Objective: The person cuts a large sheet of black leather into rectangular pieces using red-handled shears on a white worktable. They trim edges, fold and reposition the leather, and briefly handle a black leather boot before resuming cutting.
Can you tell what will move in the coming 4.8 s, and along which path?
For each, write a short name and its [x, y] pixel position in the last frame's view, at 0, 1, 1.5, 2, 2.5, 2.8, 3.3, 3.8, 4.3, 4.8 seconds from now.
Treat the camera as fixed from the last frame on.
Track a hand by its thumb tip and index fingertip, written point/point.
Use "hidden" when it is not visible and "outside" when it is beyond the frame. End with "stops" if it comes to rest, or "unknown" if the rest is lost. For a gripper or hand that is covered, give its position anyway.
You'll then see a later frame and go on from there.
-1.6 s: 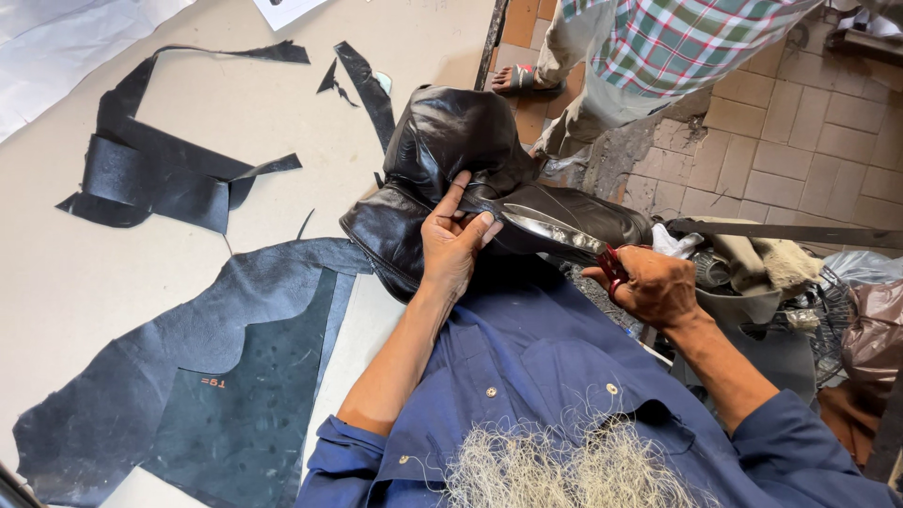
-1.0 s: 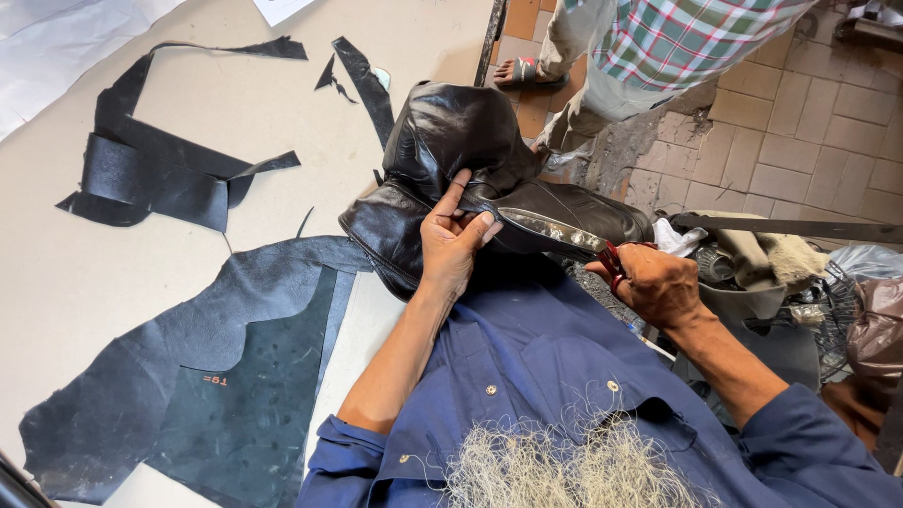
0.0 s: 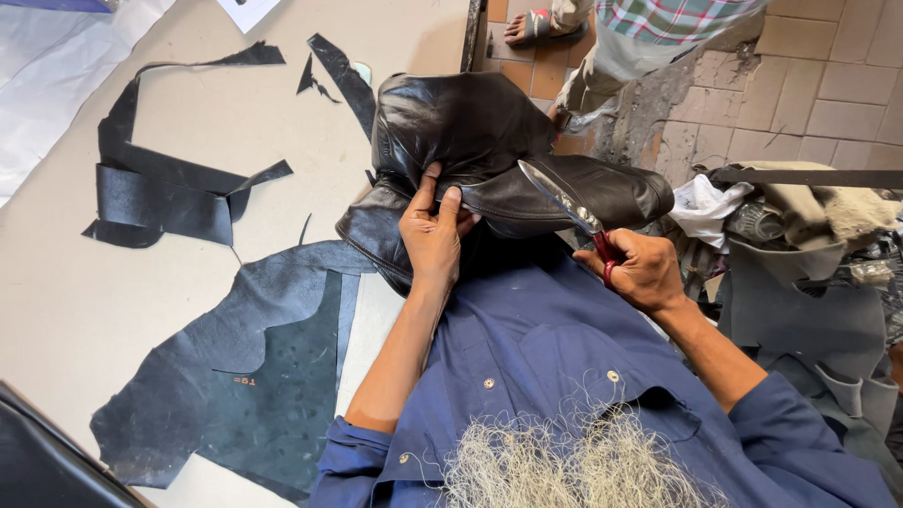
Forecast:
red-handled shears: [578, 214] [480, 178] [552, 139] [564, 161] [364, 243] [238, 298] [269, 300] stops
black leather boot: [473, 162] [467, 158] [472, 156] [471, 156] [473, 152] [474, 150] [451, 146] [457, 144] [454, 138] [471, 143]
left hand: [456, 189]/[440, 162] [483, 196]/[442, 158] [463, 173]/[441, 152] [461, 173]/[440, 152] [455, 172]/[437, 147] [452, 175]/[433, 151] [457, 171]/[440, 148] stops
right hand: [577, 258]/[610, 257] [515, 249]/[514, 229] [555, 207]/[559, 193] [568, 223]/[573, 210] [423, 291]/[422, 276] [285, 324]/[291, 316] [478, 175]/[473, 165] [493, 179]/[490, 171] [482, 188]/[485, 178] [533, 157]/[529, 157]

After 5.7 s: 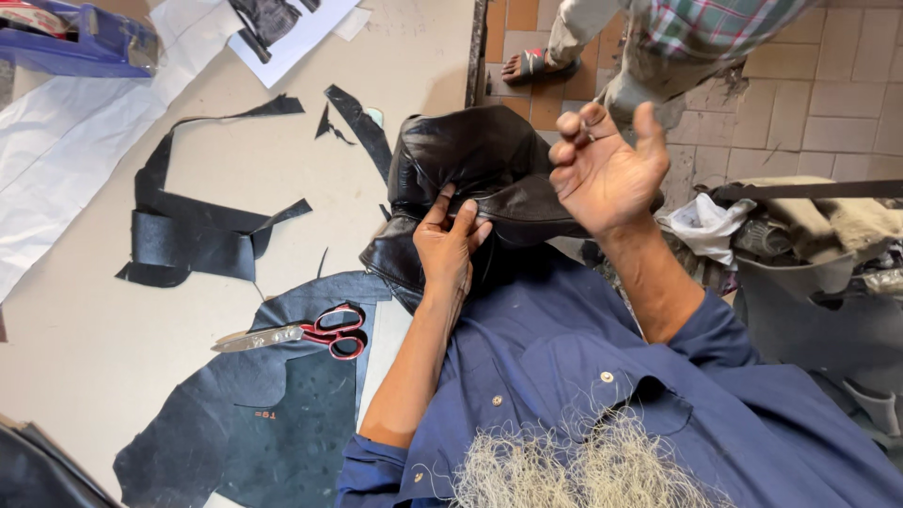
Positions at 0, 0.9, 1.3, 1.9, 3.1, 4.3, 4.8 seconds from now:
red-handled shears: [295, 333] [284, 337] [411, 243] [562, 215] [593, 206] [577, 278] [486, 237]
black leather boot: [483, 183] [479, 175] [481, 170] [479, 180] [482, 179] [500, 179] [543, 146]
left hand: [473, 203]/[456, 184] [468, 189]/[447, 169] [469, 188]/[448, 167] [466, 199]/[450, 178] [465, 199]/[448, 179] [482, 186]/[466, 163] [568, 223]/[579, 197]
right hand: [633, 118]/[582, 128] [309, 384]/[341, 344] [461, 297]/[480, 258] [582, 252]/[615, 234] [589, 255]/[634, 244] [585, 299]/[607, 288] [601, 282]/[604, 272]

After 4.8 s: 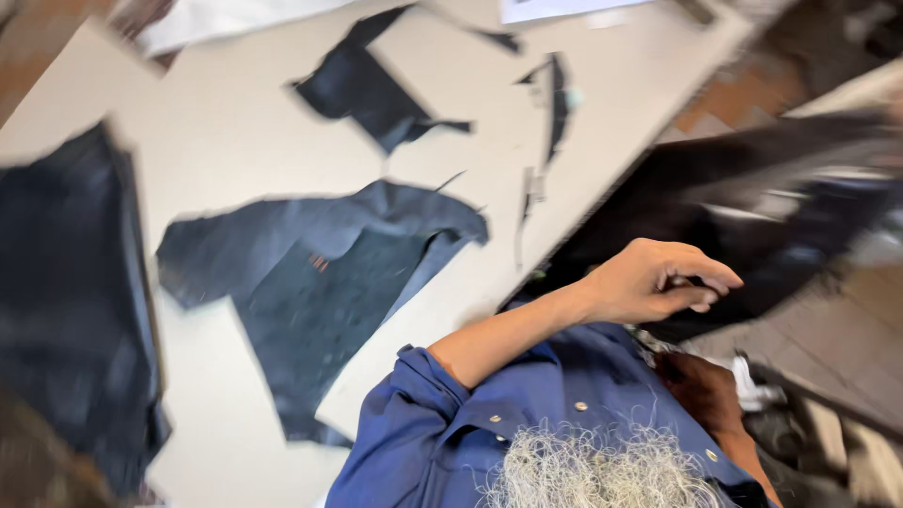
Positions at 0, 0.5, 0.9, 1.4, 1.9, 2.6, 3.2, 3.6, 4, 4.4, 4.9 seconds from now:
red-handled shears: [590, 260] [539, 186] [497, 164] [497, 164] [497, 164] [497, 164] [497, 164] [497, 164] [497, 164] [497, 164] [518, 155]
dark green pattern template with orange marking: hidden [314, 304] [317, 302] [315, 306] [312, 312] [309, 311] [308, 313] [306, 315] [306, 315] [306, 315] [290, 312]
left hand: [693, 287]/[721, 272] [402, 305]/[397, 294] [356, 352]/[345, 345] [327, 363]/[307, 356] [311, 389]/[292, 379] [305, 390]/[288, 383] [308, 390]/[291, 383] [309, 390]/[292, 383] [309, 391]/[293, 384] [303, 392]/[286, 386] [363, 283]/[349, 279]
right hand: [653, 363]/[659, 357] [560, 235]/[578, 222] [475, 236]/[460, 214] [454, 232]/[444, 239] [479, 243]/[452, 237] [486, 244]/[453, 244] [488, 245]/[454, 243] [486, 248]/[452, 244] [486, 250]/[450, 247] [481, 243]/[457, 239] [553, 196]/[563, 175]

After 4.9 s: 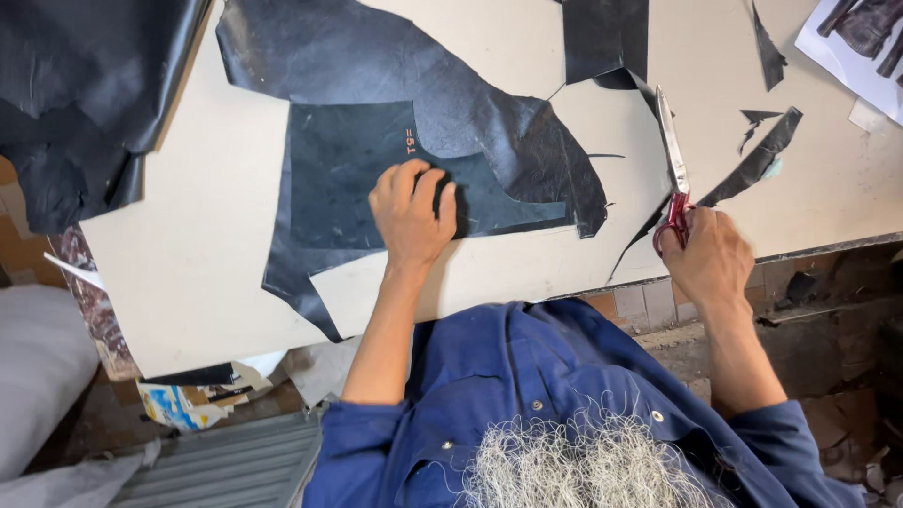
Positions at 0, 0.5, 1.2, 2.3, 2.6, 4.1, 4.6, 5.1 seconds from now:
red-handled shears: [677, 176] [593, 316] [564, 295] [570, 284] [568, 286] [619, 266] [629, 210] [635, 211]
dark green pattern template with orange marking: [374, 172] [362, 182] [352, 185] [359, 178] [358, 179] [359, 178] [365, 186] [361, 191]
left hand: [450, 188]/[440, 175] [476, 182]/[468, 170] stops
right hand: [667, 234]/[690, 222] [607, 356]/[610, 378] [542, 326]/[553, 346] [554, 312]/[555, 328] [546, 316]/[556, 335] [640, 299]/[652, 317] [666, 244]/[703, 233] [669, 247]/[703, 231]

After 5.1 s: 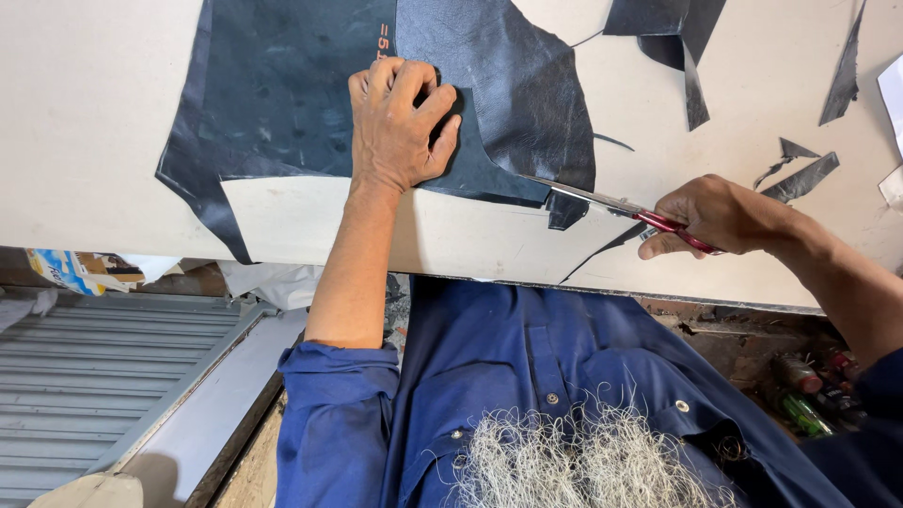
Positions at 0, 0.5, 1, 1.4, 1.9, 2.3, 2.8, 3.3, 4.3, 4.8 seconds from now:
red-handled shears: [621, 207] [596, 210] [568, 219] [547, 231] [514, 217] [509, 213] [508, 196] [556, 164] [552, 117] [524, 126]
dark green pattern template with orange marking: [303, 85] [302, 80] [304, 76] [307, 74] [313, 64] [314, 61] [312, 60] [314, 54] [317, 65] [318, 65]
large irregular black leather sheet: [480, 56] [480, 56] [480, 56] [480, 56] [480, 56] [480, 56] [480, 56] outside stops
left hand: [457, 119]/[449, 103] [459, 117]/[452, 105] [462, 118]/[454, 104] [461, 114]/[459, 101] [453, 109]/[458, 100] [455, 107]/[459, 96] [452, 104]/[450, 89] [385, 60]/[352, 14] [388, 75]/[360, 32] [390, 74]/[361, 30]
right hand: [640, 257]/[681, 249] [613, 260]/[655, 252] [578, 273]/[605, 276] [540, 273]/[559, 283] [496, 257]/[512, 279] [487, 245]/[502, 268] [491, 228]/[502, 253] [613, 209]/[602, 229] [581, 159]/[615, 155] [545, 176]/[586, 178]

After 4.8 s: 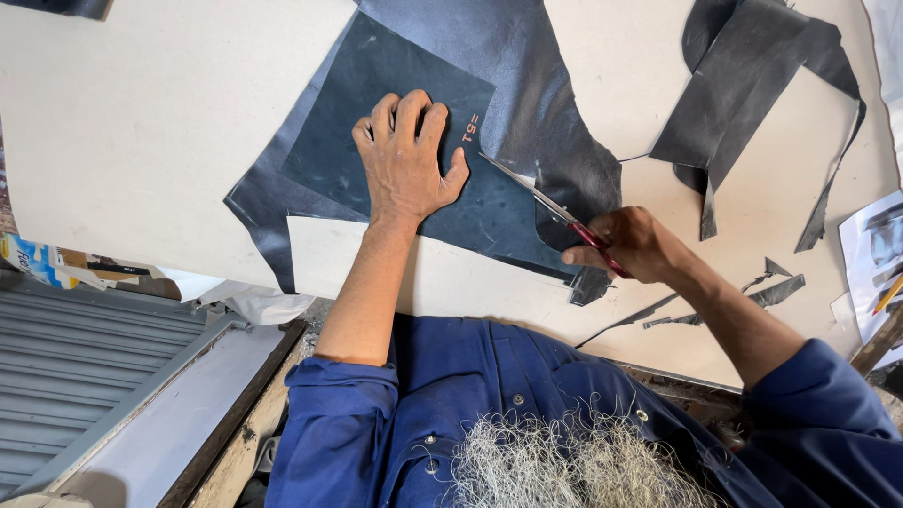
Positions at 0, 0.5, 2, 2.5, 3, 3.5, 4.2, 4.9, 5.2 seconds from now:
red-handled shears: [559, 213] [534, 227] [487, 227] [469, 210] [470, 192] [476, 188] [581, 135] [551, 120] [545, 119]
large irregular black leather sheet: [522, 82] [525, 81] [534, 85] [530, 87] [534, 73] [537, 72] [487, 24] stops
left hand: [457, 153]/[443, 115] [459, 146]/[445, 109] [460, 140]/[468, 105] [452, 132]/[468, 108] [439, 141]/[461, 107] [442, 144]/[460, 113] [457, 143]/[449, 114] stops
right hand: [571, 259]/[605, 266] [524, 270]/[560, 290] [459, 251]/[465, 271] [439, 235]/[440, 258] [444, 207]/[440, 241] [452, 211]/[445, 241] [591, 185]/[625, 189] [558, 174]/[589, 166] [552, 174]/[589, 165]

